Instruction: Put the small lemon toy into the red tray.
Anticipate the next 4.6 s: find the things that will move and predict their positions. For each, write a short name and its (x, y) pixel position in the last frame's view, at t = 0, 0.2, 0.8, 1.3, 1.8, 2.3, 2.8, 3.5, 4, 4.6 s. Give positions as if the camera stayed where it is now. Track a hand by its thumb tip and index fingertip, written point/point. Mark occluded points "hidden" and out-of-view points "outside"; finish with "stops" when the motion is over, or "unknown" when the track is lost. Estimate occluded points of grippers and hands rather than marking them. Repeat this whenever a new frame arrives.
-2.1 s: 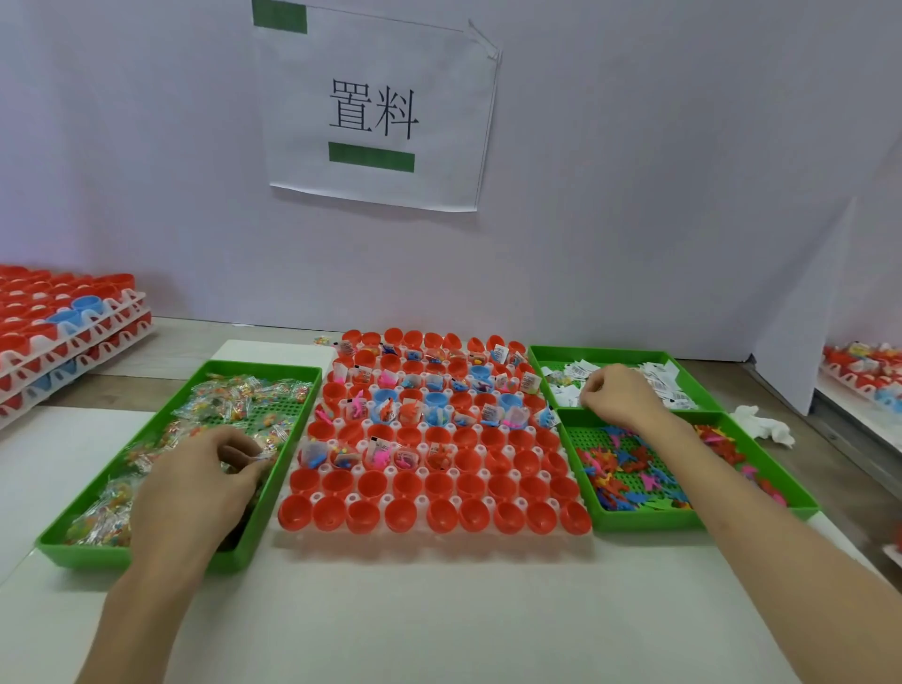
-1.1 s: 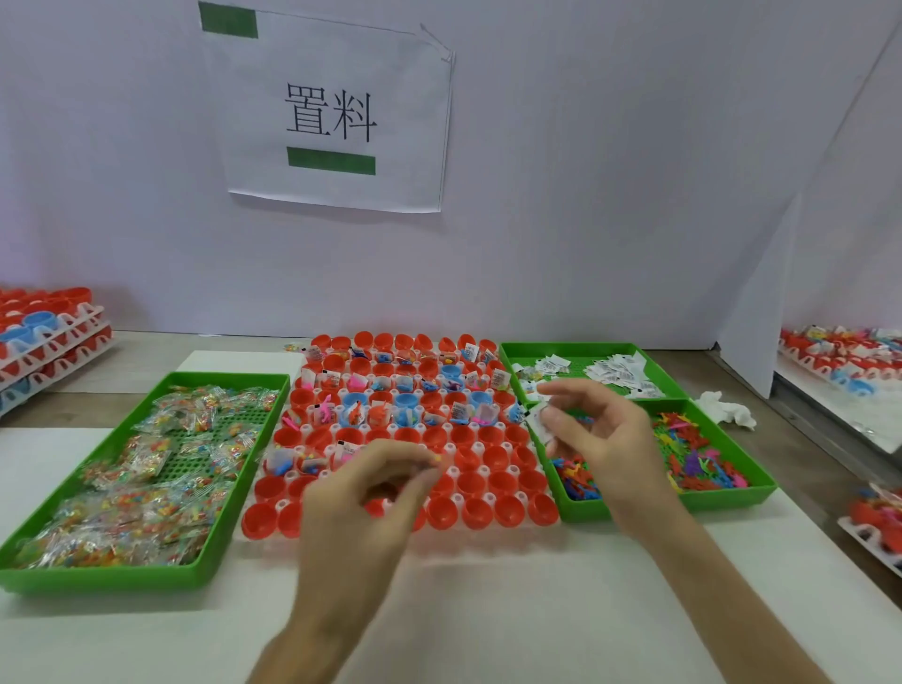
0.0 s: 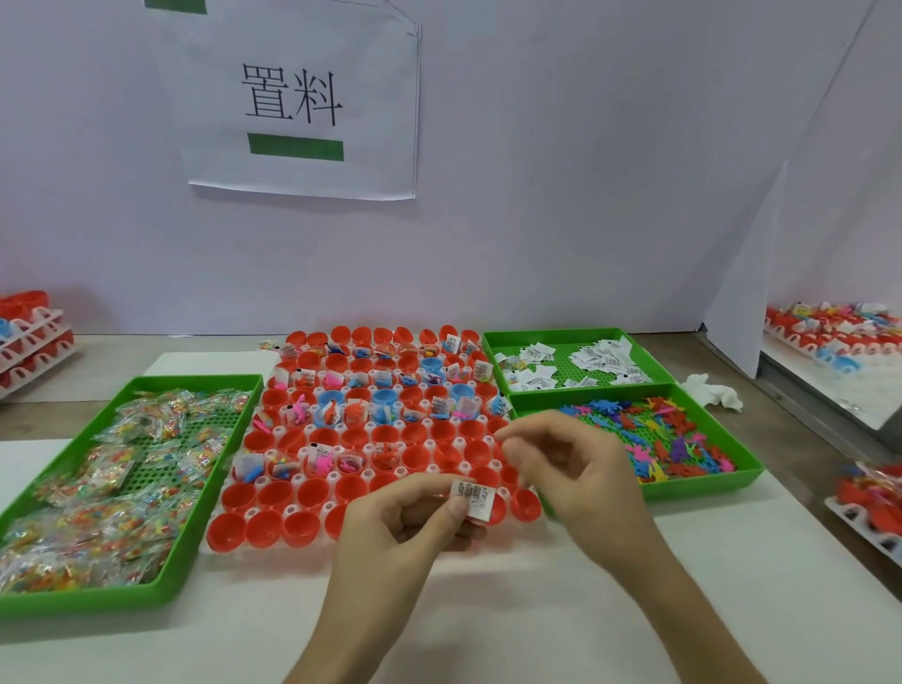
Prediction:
small blue plastic toy: hidden hidden hidden (606, 422) (574, 421) (469, 488) (461, 494) (470, 487) (461, 484) (463, 470)
white printed paper slip: (474, 499) (475, 505) (477, 512) (476, 511) (475, 512) (454, 500) (458, 510) (444, 488) (464, 479) (442, 475)
left hand: (470, 498)/(484, 477) (468, 502)/(487, 487) (466, 508)/(487, 491) (463, 507)/(486, 490) (464, 511)/(483, 505) (453, 500)/(467, 492) (452, 500)/(470, 483) (453, 496)/(466, 485) (449, 503)/(459, 481) (440, 492)/(439, 484)
right hand: (498, 445)/(498, 441) (589, 428)/(579, 428) (570, 462)/(556, 462) (595, 436)/(588, 413) (585, 434)/(576, 425) (461, 502)/(470, 482) (460, 496)/(451, 482) (461, 501)/(449, 472) (453, 489)/(453, 477) (461, 472)/(460, 465)

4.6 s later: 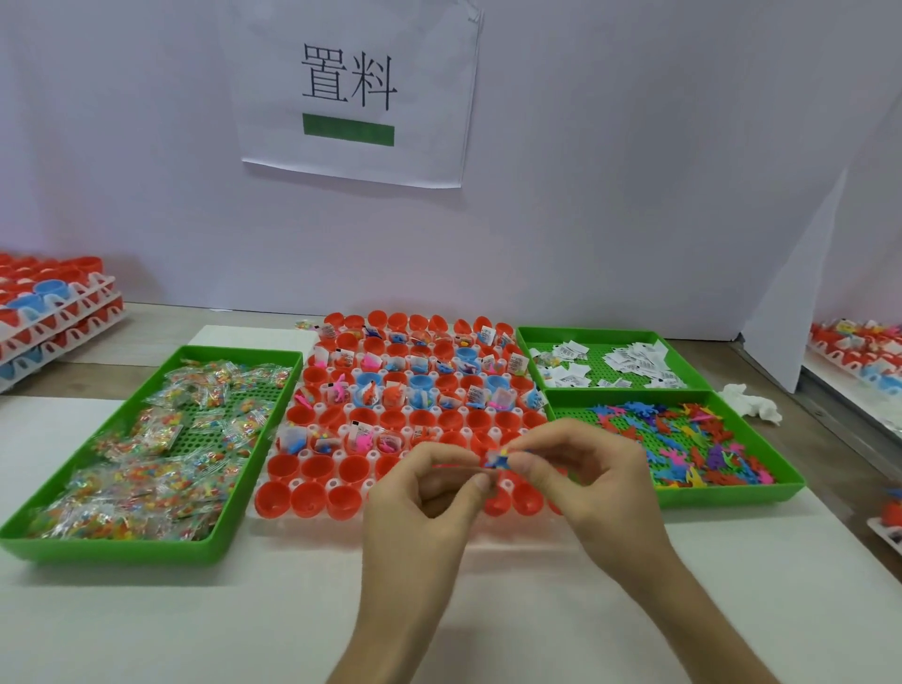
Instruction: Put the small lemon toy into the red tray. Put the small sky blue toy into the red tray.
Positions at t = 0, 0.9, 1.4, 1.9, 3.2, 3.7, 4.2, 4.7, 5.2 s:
small blue plastic toy: (498, 460) (465, 443) (451, 435) (454, 446) stops
white printed paper slip: hidden hidden hidden hidden hidden hidden (593, 349) (579, 415) (528, 477)
small clear candy packet: hidden hidden hidden hidden hidden (228, 472) (174, 423) (306, 391) (499, 464)
left hand: (487, 477)/(488, 468) (359, 430)/(364, 420) (361, 429)/(364, 421) (361, 429)/(366, 419) (225, 467)/(224, 473) (239, 475)/(225, 473) (193, 432)/(185, 399) (310, 399)/(307, 379) (502, 461)/(500, 445)
right hand: (508, 459)/(510, 451) (439, 435)/(440, 436) (437, 444)/(441, 427) (443, 439)/(452, 434) (559, 384)/(554, 387) (586, 370)/(580, 359) (596, 350)/(598, 346) (585, 427)/(579, 421) (531, 495)/(534, 481)

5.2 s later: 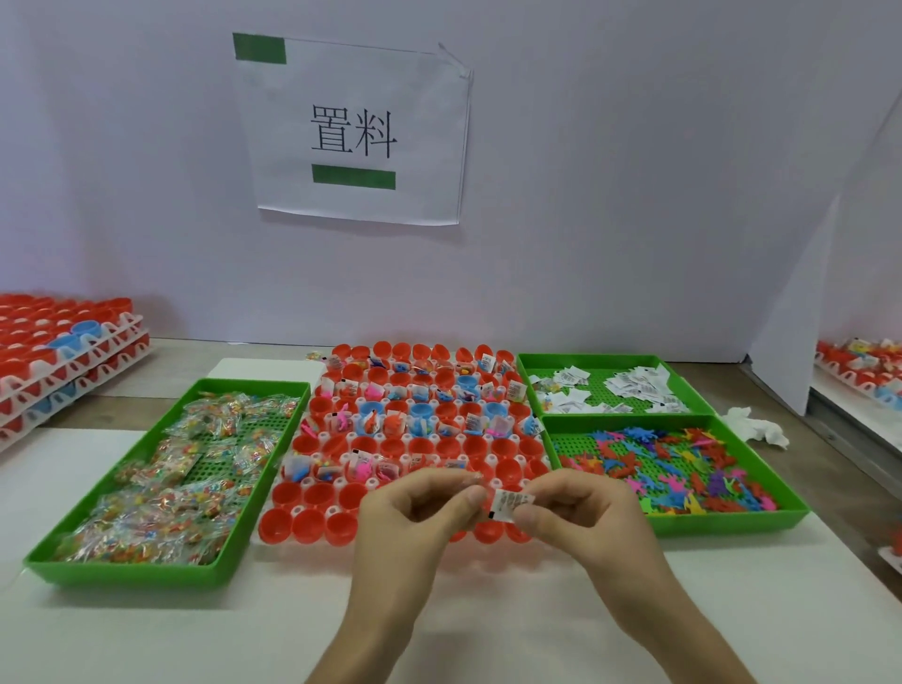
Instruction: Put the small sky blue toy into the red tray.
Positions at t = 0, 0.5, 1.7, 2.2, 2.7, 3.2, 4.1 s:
white printed paper slip: (510, 505) (505, 508) (505, 508) (506, 518) (515, 528) (504, 520) (502, 521)
left hand: (485, 489)/(484, 473) (497, 502)/(506, 486) (512, 520)/(517, 511) (508, 520)/(517, 517) (515, 520)/(521, 524) (498, 519)/(507, 523) (496, 516)/(503, 514)
right hand: (513, 522)/(517, 508) (507, 512)/(521, 505) (509, 509)/(520, 506) (511, 526)/(518, 515) (594, 434)/(589, 431) (596, 495)/(594, 486) (595, 474)/(601, 474)

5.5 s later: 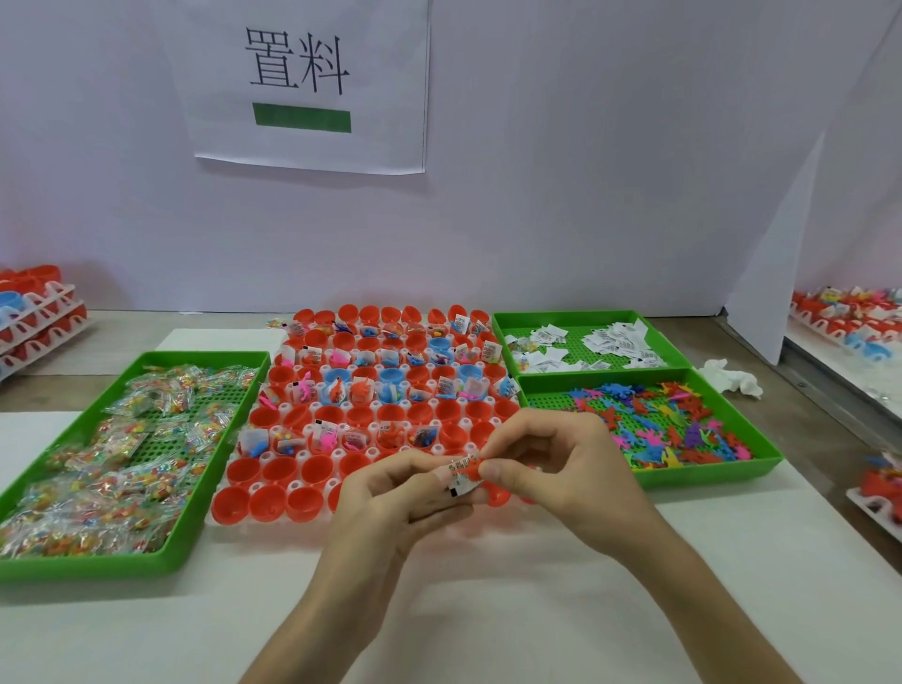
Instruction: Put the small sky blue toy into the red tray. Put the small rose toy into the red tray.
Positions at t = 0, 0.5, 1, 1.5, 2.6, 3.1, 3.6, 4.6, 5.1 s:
white printed paper slip: (461, 475) (463, 472) (463, 455) (466, 451) (481, 459) (471, 451) (479, 418) hidden hidden
left hand: (463, 473)/(472, 473) (455, 464)/(472, 465) (455, 467)/(465, 452) (460, 466)/(471, 464) (475, 474)/(490, 477) (462, 469)/(472, 466) (420, 453)/(441, 444) (383, 439)/(403, 430) (452, 470)/(454, 448)
right hand: (477, 468)/(484, 462) (478, 470)/(482, 463) (470, 459)/(466, 448) (473, 458)/(474, 454) (484, 470)/(480, 464) (468, 466)/(465, 446) (479, 423)/(480, 421) (447, 429)/(446, 430) (450, 437)/(444, 428)

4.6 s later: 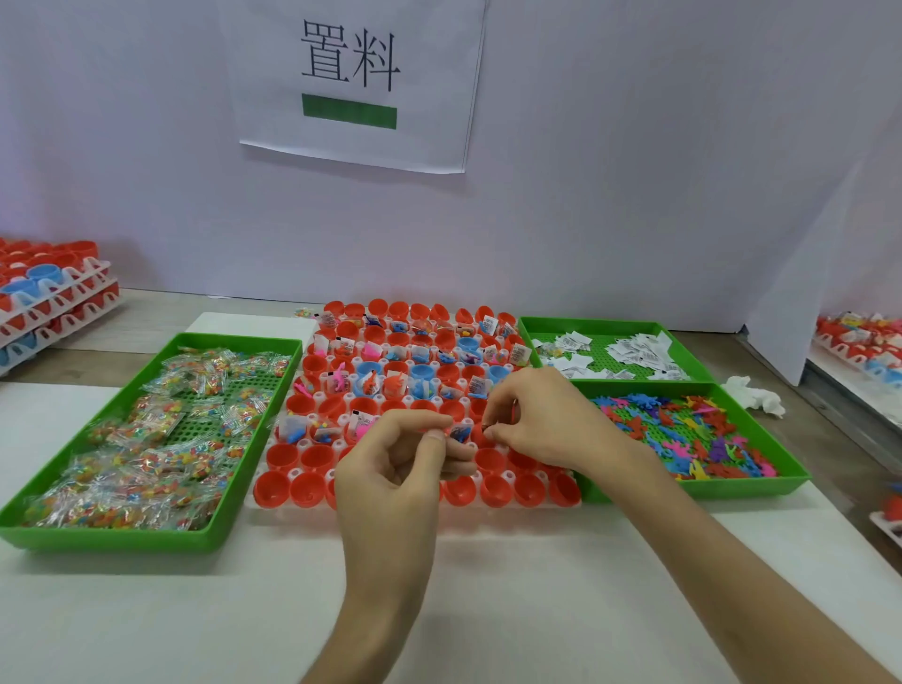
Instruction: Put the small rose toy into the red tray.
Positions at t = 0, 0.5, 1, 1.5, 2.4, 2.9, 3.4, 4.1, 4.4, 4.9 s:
left hand: (429, 433)/(453, 425) (493, 467)/(493, 446) (500, 395)/(498, 371) (480, 408)/(483, 393) (471, 409)/(469, 407) (469, 403)/(483, 398) (480, 381)/(490, 374) (191, 443)/(193, 436) (163, 415)/(184, 391) (227, 367)/(244, 356)
right hand: (480, 428)/(478, 429) (483, 435)/(477, 426) (485, 435)/(483, 431) (486, 432)/(480, 424) (488, 429)/(476, 426) (485, 436)/(490, 422) (488, 412)/(503, 413) (626, 368)/(620, 368) (578, 367)/(589, 377) (570, 374)/(574, 373)

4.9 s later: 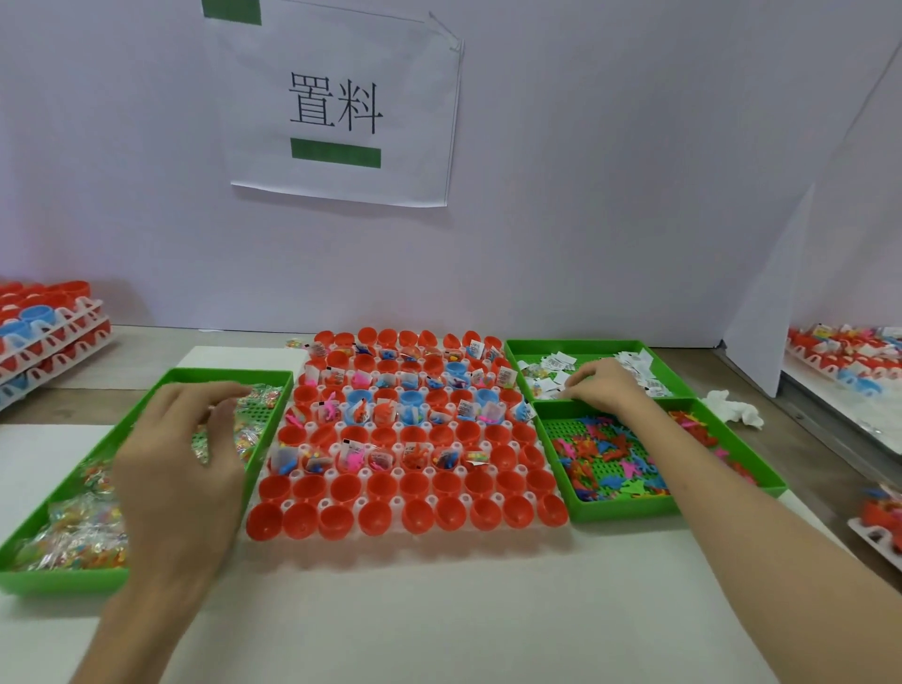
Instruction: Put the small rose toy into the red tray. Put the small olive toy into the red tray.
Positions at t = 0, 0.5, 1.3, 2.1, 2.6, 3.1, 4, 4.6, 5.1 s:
white printed paper slip: hidden hidden (595, 365) (555, 471) (512, 516) (530, 557) (530, 568) (513, 543) (512, 539)
small red plastic toy: hidden hidden hidden hidden hidden hidden hidden (519, 502) (511, 521)
small clear candy packet: hidden hidden (541, 594) (517, 535) (503, 525) hidden hidden hidden hidden
left hand: (220, 402)/(237, 391) (466, 510)/(471, 493) (553, 605)/(555, 595) (519, 544)/(519, 521) (518, 542)/(509, 498) (525, 564)/(528, 534) (518, 570)/(541, 558) (506, 547)/(526, 531) (527, 557)/(522, 499)
right hand: (555, 394)/(560, 393) (567, 393)/(562, 384) (604, 358)/(599, 365) (549, 477)/(557, 465) (515, 514)/(530, 507) (570, 456)/(574, 460) (587, 467)/(601, 475) (526, 517)/(521, 488) (513, 522)/(520, 508)

